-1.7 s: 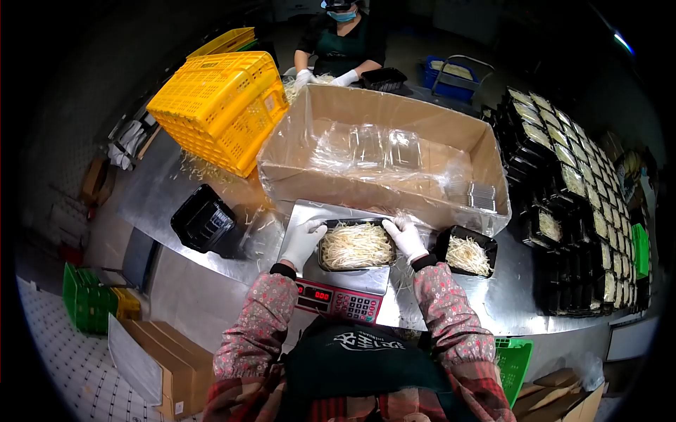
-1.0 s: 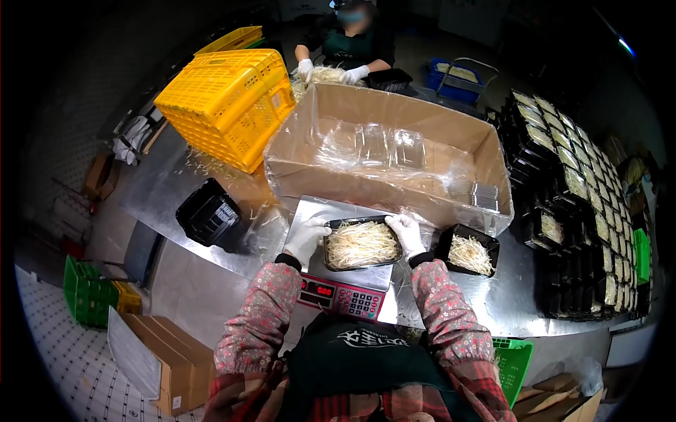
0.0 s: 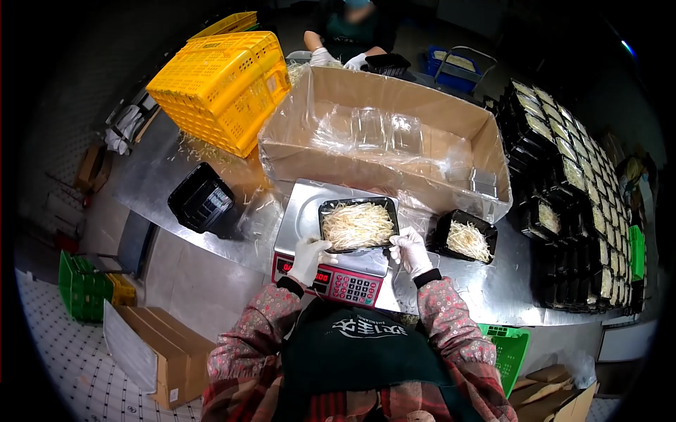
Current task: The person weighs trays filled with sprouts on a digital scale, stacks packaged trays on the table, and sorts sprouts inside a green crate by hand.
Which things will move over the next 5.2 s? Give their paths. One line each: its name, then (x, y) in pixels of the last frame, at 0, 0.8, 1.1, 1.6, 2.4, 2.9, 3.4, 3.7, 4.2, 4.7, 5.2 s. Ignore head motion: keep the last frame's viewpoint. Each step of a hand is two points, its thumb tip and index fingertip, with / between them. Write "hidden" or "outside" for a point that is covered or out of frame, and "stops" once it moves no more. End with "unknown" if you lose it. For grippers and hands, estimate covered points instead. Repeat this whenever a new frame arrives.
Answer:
black plastic tray of sprouts: (358, 225) (355, 221) (344, 212) (371, 249) (561, 220) (560, 213) stops
left hand: (330, 243)/(324, 243) (329, 245)/(322, 245) (331, 245)/(323, 246) (328, 244)/(320, 235) (424, 269)/(430, 258) (431, 269)/(441, 252) (457, 353)/(487, 337) (452, 382)/(470, 371) (469, 362)/(480, 352) (478, 347)/(494, 352) (470, 347)/(488, 349)
right hand: (393, 238)/(398, 237) (390, 236)/(396, 238) (330, 220)/(338, 187) (383, 235)/(380, 223) (561, 230)/(560, 232) (552, 281)/(553, 280) outside (432, 411)/outside (452, 420)/(458, 419) (470, 370)/(481, 372) (469, 361)/(480, 367)

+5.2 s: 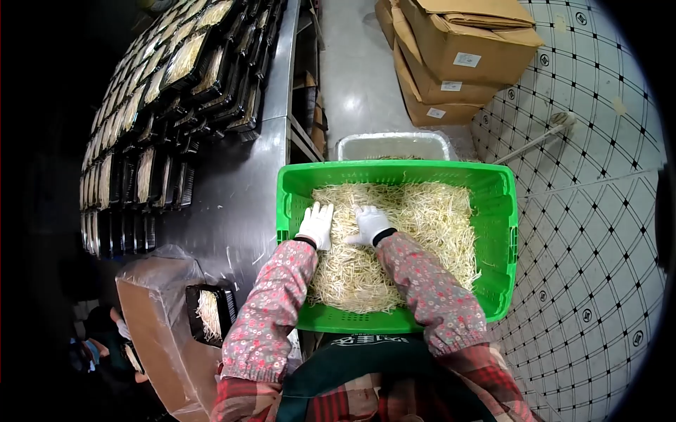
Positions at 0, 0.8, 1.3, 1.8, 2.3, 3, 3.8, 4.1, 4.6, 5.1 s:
black plastic tray of sprouts: (209, 313) (209, 313) (209, 313) (209, 313) (209, 313) (209, 313) (209, 313) (209, 313) (209, 313) (201, 325)
handful of bean sprouts: hidden hidden hidden hidden hidden (359, 269) (374, 245) (363, 259) (370, 256) (371, 254)
left hand: (327, 242)/(330, 204) (329, 246)/(334, 219) (360, 290)/(358, 259) (344, 237)/(333, 215) (368, 313)/(358, 264) (371, 321)/(376, 289) (358, 295)/(354, 268) (340, 281)/(329, 268) (210, 347)/(196, 350) (202, 348)/(199, 344)
right hand: (346, 240)/(357, 208) (353, 245)/(356, 218) (388, 289)/(380, 260) (371, 236)/(374, 205) (400, 299)/(387, 263) (372, 278)/(360, 251) (388, 249)/(382, 234) (363, 270)/(362, 227) (369, 272)/(368, 229) (371, 272)/(373, 240)

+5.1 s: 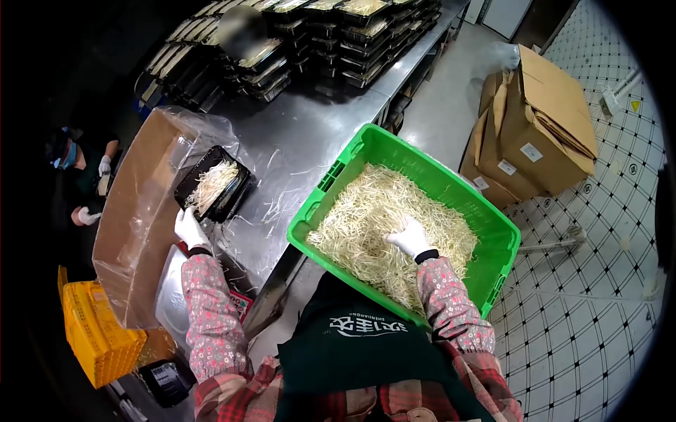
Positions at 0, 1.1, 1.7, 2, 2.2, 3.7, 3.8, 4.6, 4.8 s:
black plastic tray of sprouts: (212, 185) (178, 284) (170, 281) (171, 281) (173, 278) (171, 281) (171, 281) (164, 284) (172, 275)
handful of bean sprouts: (392, 227) (169, 292) (174, 276) (175, 275) (173, 273) (171, 281) (171, 281) (164, 284) (170, 269)
left hand: (191, 206)/(191, 201) (163, 301)/(163, 292) (167, 288)/(157, 275) (169, 289)/(158, 276) (171, 288)/(160, 276) (151, 318)/(140, 311) (152, 303)/(140, 295) (161, 299)/(141, 289) (171, 281)/(158, 269)
right hand: (385, 238)/(400, 218) (177, 287)/(165, 280) (189, 266)/(174, 254) (180, 255)/(182, 253) (173, 235)/(174, 231) (187, 227)/(177, 209) (168, 266)/(152, 249) (168, 275)/(168, 271) (179, 287)/(181, 282)

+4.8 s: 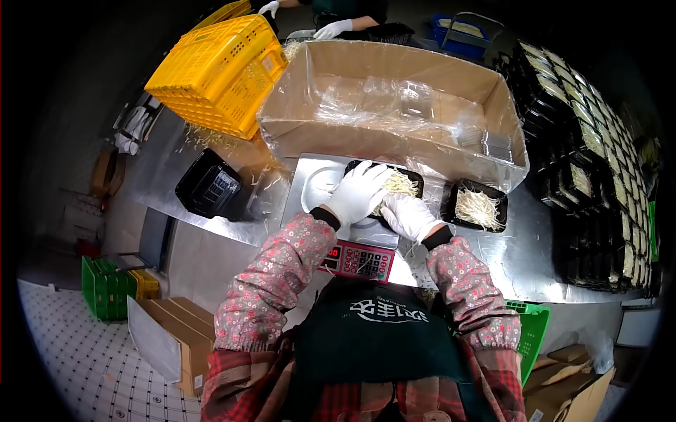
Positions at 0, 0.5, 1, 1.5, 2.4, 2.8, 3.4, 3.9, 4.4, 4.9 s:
black plastic tray of sprouts: (384, 188) (382, 193) (380, 186) (380, 186) (380, 186) (380, 186) (380, 188) (380, 190) (380, 189) (454, 234)
clear plastic lid: hidden hidden hidden hidden (472, 146) (482, 140) (380, 185) (380, 190) (379, 189) (449, 233)
handful of bean sprouts: (391, 185) (380, 188) (379, 186) (379, 186) (379, 186) (379, 186) (379, 188) (380, 190) (380, 190) (457, 234)
left hand: (384, 195)/(388, 171) (366, 196)/(369, 172) (301, 181)/(296, 161) (289, 188)/(275, 164) (336, 172)/(333, 150) (288, 197)/(282, 185) (341, 184)/(341, 176) (351, 169)/(353, 167) (345, 208)/(343, 203) (429, 210)/(433, 189)
right hand: (383, 210)/(385, 207) (369, 201)/(377, 174) (353, 230)/(348, 208) (446, 225)/(446, 214) (481, 133)/(488, 131) (504, 112)/(502, 104) (415, 182)/(416, 171) (406, 168)/(407, 174) (410, 210)/(421, 210) (479, 224)/(479, 208)

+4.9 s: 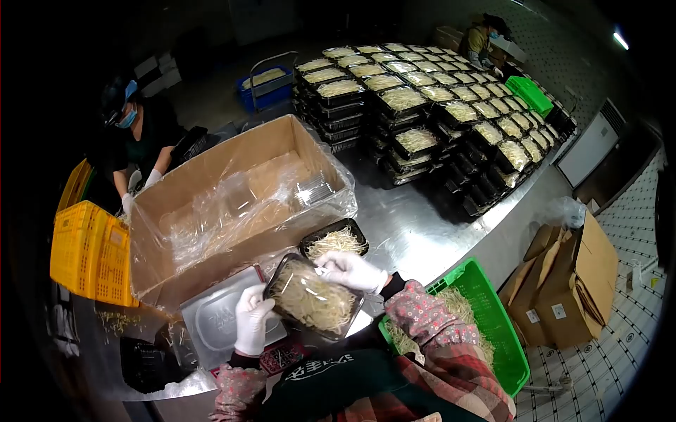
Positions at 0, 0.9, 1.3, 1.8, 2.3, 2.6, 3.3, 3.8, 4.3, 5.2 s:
black plastic tray of sprouts: (313, 298) (426, 130) stops
black plastic tray of sprouts: (334, 243) (334, 243) (334, 243) (334, 243) (334, 243) (334, 243) (334, 243) (334, 243) (334, 243) (288, 295)
clear plastic lid: (313, 296) (426, 129) stops
handful of bean sprouts: hidden hidden hidden hidden hidden hidden hidden (469, 372) (451, 370) (328, 307)
left hand: (272, 302)/(265, 283) (223, 296)/(206, 285) (361, 340)/(371, 324) (418, 356)/(436, 327) (415, 354)/(437, 344) (451, 366)/(472, 353) (440, 370)/(465, 361) (453, 379)/(472, 379) (369, 287)/(357, 270) (263, 309)/(256, 294)
right hand: (321, 279)/(314, 265) (486, 243)/(485, 236) (467, 377)/(477, 373) (433, 356)/(450, 338) (435, 369)/(442, 353) (460, 385)/(473, 369) (443, 392)/(463, 374) (461, 381)/(472, 368) (438, 379)/(467, 363) (346, 325)/(340, 285)

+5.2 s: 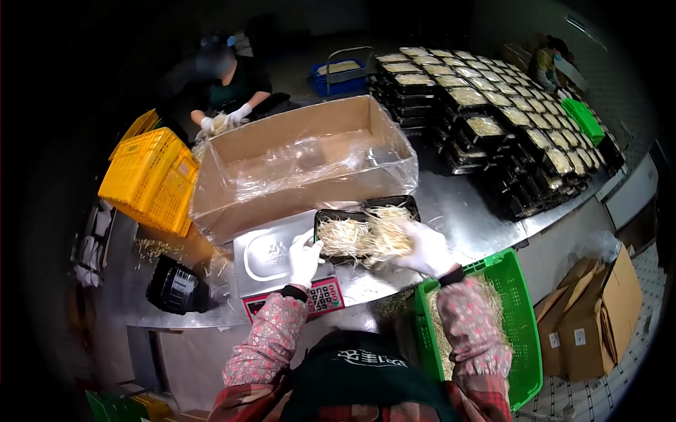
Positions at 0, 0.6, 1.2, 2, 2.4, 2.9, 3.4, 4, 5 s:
black plastic tray of sprouts: (345, 235) (287, 236) (300, 232) (296, 233) (293, 233) (296, 232) stops
handful of bean sprouts: (387, 234) (282, 238) (308, 231) (296, 234) (286, 237) (289, 235) (305, 231) (314, 229) (306, 229)
left hand: (320, 242)/(316, 228) (288, 240)/(276, 216) (299, 235)/(293, 216) (225, 261)/(215, 250) (292, 257)/(273, 215) (290, 250)/(280, 218) (296, 235)/(288, 219) (316, 246)/(305, 215) (304, 250)/(282, 221)
right hand: (396, 260)/(399, 221) (284, 254)/(277, 221) (330, 225)/(327, 219) (402, 220)/(390, 189) (296, 251)/(285, 216) (300, 237)/(292, 229) (314, 226)/(310, 220) (333, 229)/(322, 196) (324, 216)/(322, 214)

